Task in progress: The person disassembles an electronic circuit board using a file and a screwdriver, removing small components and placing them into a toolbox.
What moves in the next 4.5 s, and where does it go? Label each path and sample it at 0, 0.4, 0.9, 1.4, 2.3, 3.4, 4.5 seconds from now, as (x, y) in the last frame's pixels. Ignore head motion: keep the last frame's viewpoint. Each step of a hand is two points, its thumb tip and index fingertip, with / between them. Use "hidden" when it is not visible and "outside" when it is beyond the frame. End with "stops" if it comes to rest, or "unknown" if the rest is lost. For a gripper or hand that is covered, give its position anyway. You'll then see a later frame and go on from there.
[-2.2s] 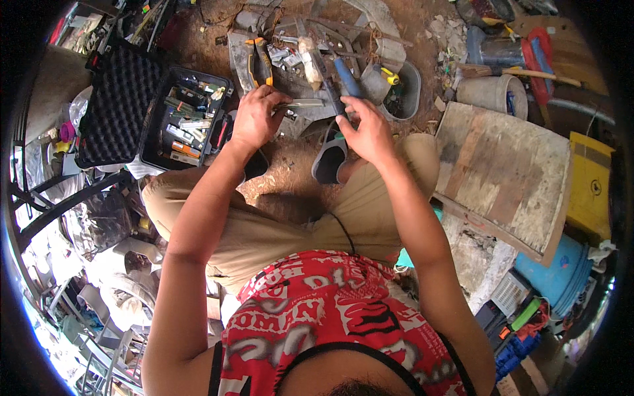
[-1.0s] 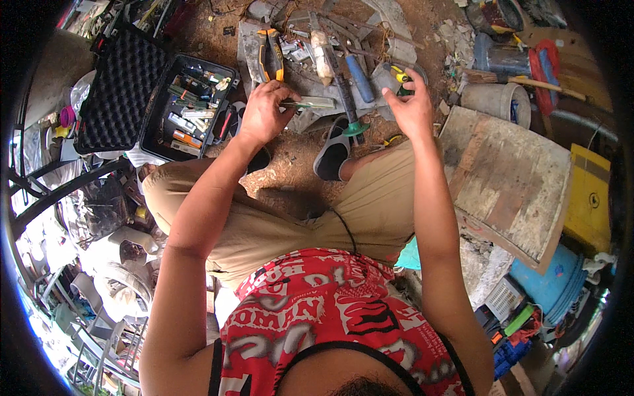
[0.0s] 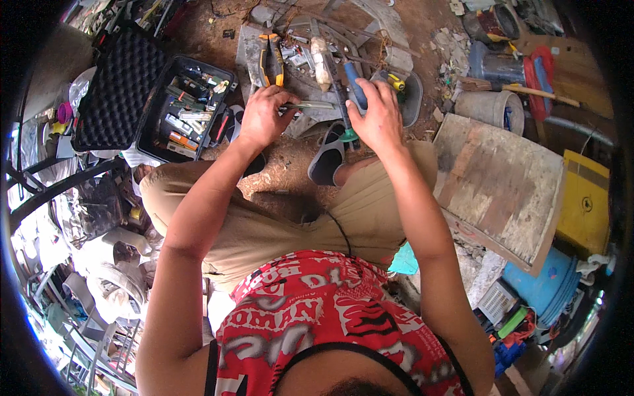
blue-handled screwdriver: (354, 81) (354, 81) (356, 79) (415, 69) (382, 90) (354, 90) (351, 81)
left hand: (292, 109)/(293, 101) (293, 110)/(294, 100) (291, 108)/(292, 101) (294, 111)/(296, 101) (297, 109)/(295, 96) (307, 108)/(301, 99) (308, 108)/(304, 98)
right hand: (352, 101)/(362, 78) (340, 116)/(349, 97) (363, 99)/(376, 78) (421, 81)/(430, 67) (401, 94)/(410, 72) (355, 102)/(369, 69) (345, 95)/(360, 60)

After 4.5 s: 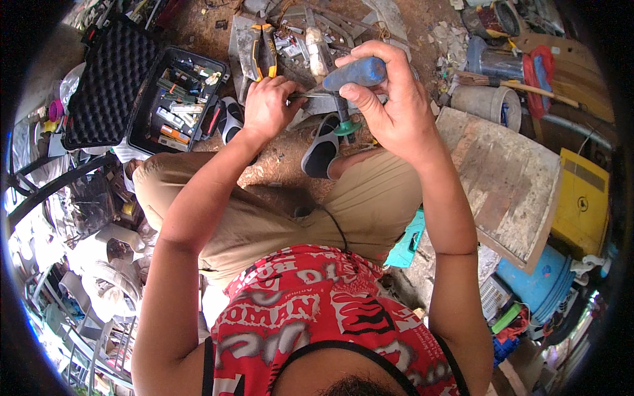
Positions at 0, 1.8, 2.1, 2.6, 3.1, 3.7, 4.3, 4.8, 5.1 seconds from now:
blue-handled screwdriver: (349, 75) (324, 67) (326, 66) (335, 65) (336, 68) (342, 66) (352, 80) (342, 73) (344, 70)
metal file with green guard: (340, 103) (340, 103) (341, 94) (468, 97) hidden (389, 107) (363, 159) (353, 151) outside
left hand: (302, 101)/(298, 91) (313, 94)/(296, 91) stops
right hand: (342, 89)/(359, 53) (355, 110)/(392, 76) (337, 119)/(353, 96) (428, 140)/(440, 79) (499, 154)/(543, 101) (406, 141)/(411, 83) (418, 148)/(423, 96) (405, 155)/(403, 103) (482, 172)/(517, 123)

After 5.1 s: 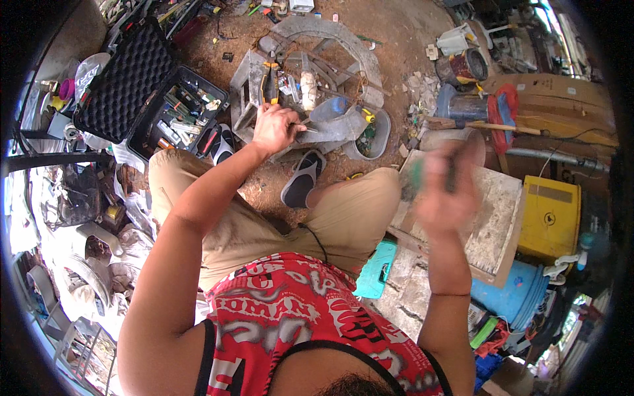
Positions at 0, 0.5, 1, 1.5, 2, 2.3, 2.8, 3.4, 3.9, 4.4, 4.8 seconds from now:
blue-handled screwdriver: (329, 109) (327, 104) (334, 106) (324, 101) (341, 106) (348, 114) (353, 117) (345, 110) (337, 102) (323, 118) (327, 110)
metal file with green guard: (454, 163) (366, 109) (399, 152) (380, 88) (374, 85) (391, 90) (401, 98) (381, 89) (364, 77) (397, 80) (367, 118)
left hand: (303, 128)/(294, 125) (303, 128)/(293, 123) (307, 128)/(295, 124) (304, 130)/(293, 126) (300, 138)/(292, 122) (281, 132)/(281, 125) (284, 130)/(284, 123) (296, 128)/(293, 121) (307, 128)/(297, 124) (306, 129)/(299, 127) (309, 126)/(301, 127)
right hand: (427, 161)/(446, 124) (382, 163)/(385, 124) (398, 165)/(408, 131) (361, 145)/(383, 106) (334, 111)/(355, 92) (344, 120)/(366, 103) (350, 126)/(372, 109) (340, 119)/(359, 100) (329, 111)/(350, 91) (383, 120)/(393, 99) (384, 163)/(390, 126)

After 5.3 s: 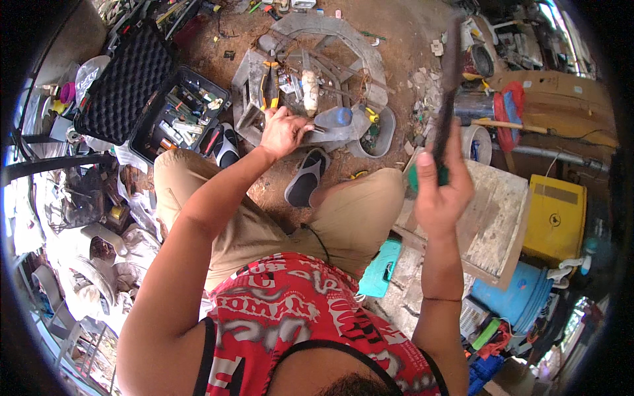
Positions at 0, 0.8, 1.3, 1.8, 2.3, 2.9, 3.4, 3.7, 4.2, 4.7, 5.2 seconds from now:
blue-handled screwdriver: (333, 118) (342, 114) (337, 115) (331, 117) (398, 143) (360, 130) (347, 127) (345, 125) (339, 116) (334, 110) (337, 114)
metal file with green guard: (447, 104) (428, 191) (361, 123) (346, 83) (456, 143) (415, 113) (394, 104) (390, 102) (373, 93) (374, 108) (364, 118)
left hand: (310, 132)/(305, 129) (315, 128)/(308, 126) (313, 129)/(307, 127) (308, 133)/(307, 117) (296, 135)/(293, 125) (297, 137)/(295, 128) (299, 135)/(297, 125) (298, 135)/(297, 125) (308, 132)/(305, 126) stops
right hand: (415, 155)/(437, 119) (424, 181)/(447, 150) (391, 173)/(405, 142) (323, 133)/(330, 115) (402, 155)/(409, 133) (360, 140)/(367, 122) (341, 137)/(351, 116) (341, 136)/(348, 115) (330, 125)/(342, 105) (393, 165)/(398, 124) (396, 166)/(414, 130)

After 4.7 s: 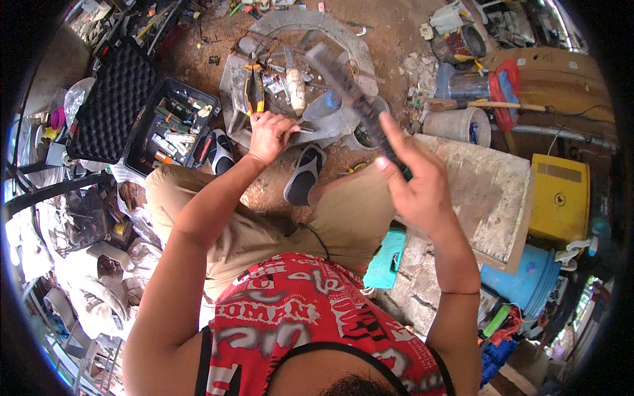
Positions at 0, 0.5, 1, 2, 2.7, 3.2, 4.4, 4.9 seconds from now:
blue-handled screwdriver: (322, 106) (326, 109) (320, 118) (401, 157) (409, 132) (341, 115) (323, 106) (326, 107)
metal file with green guard: (359, 104) (348, 115) (339, 87) (454, 167) (461, 146) (393, 98) (359, 88) (364, 89)
narrow metal circuit board piece: (304, 130) (307, 128) (299, 129) (325, 136) (304, 131) (301, 131) stops
left hand: (297, 129)/(294, 124) (299, 128)/(296, 124) (297, 133)/(295, 125) (313, 142)/(308, 132) (287, 134)/(286, 128) (288, 136)/(282, 126) (295, 133)/(291, 125) (296, 133)/(292, 119)
right hand: (383, 161)/(385, 118) (386, 162)/(401, 124) (311, 133)/(320, 109) (417, 174)/(419, 145) (438, 147)/(430, 122) (341, 122)/(345, 103) (313, 115)/(323, 96) (317, 114)/(326, 98)

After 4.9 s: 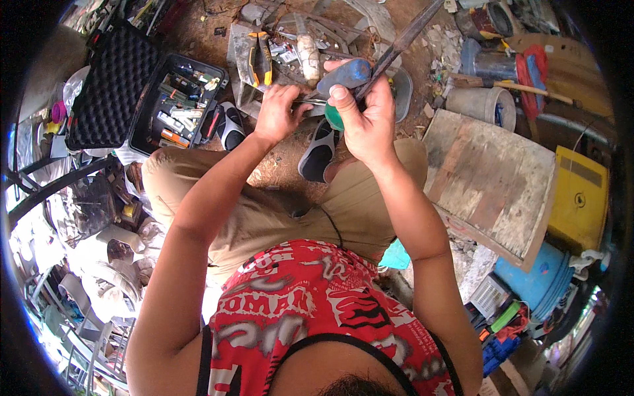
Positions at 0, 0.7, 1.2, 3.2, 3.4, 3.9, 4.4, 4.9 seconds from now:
blue-handled screwdriver: (343, 77) (342, 76) (332, 75) (346, 78) (347, 77) (340, 81) (266, 41) (215, 64)
metal file with green guard: (388, 57) (387, 57) (419, 66) (429, 75) (574, 185) (370, 62) (351, 69) (360, 88)
narrow metal circuit board piece: (312, 101) (316, 101) (323, 100) (328, 102) (328, 102) (327, 101) (292, 88) (259, 110)
left hand: (310, 106)/(305, 90) (309, 103)/(305, 97) (308, 101)/(305, 96) (315, 101)/(310, 98) (314, 101)/(310, 96) (313, 101)/(305, 100) (273, 89)/(265, 92) (236, 110)/(233, 110)
right hand: (332, 86)/(343, 67) (331, 87)/(341, 66) (431, 140)/(445, 77) (453, 146)/(471, 95) (514, 169)/(521, 130) (337, 124)/(358, 72) (344, 99)/(361, 80) (334, 114)/(335, 102)

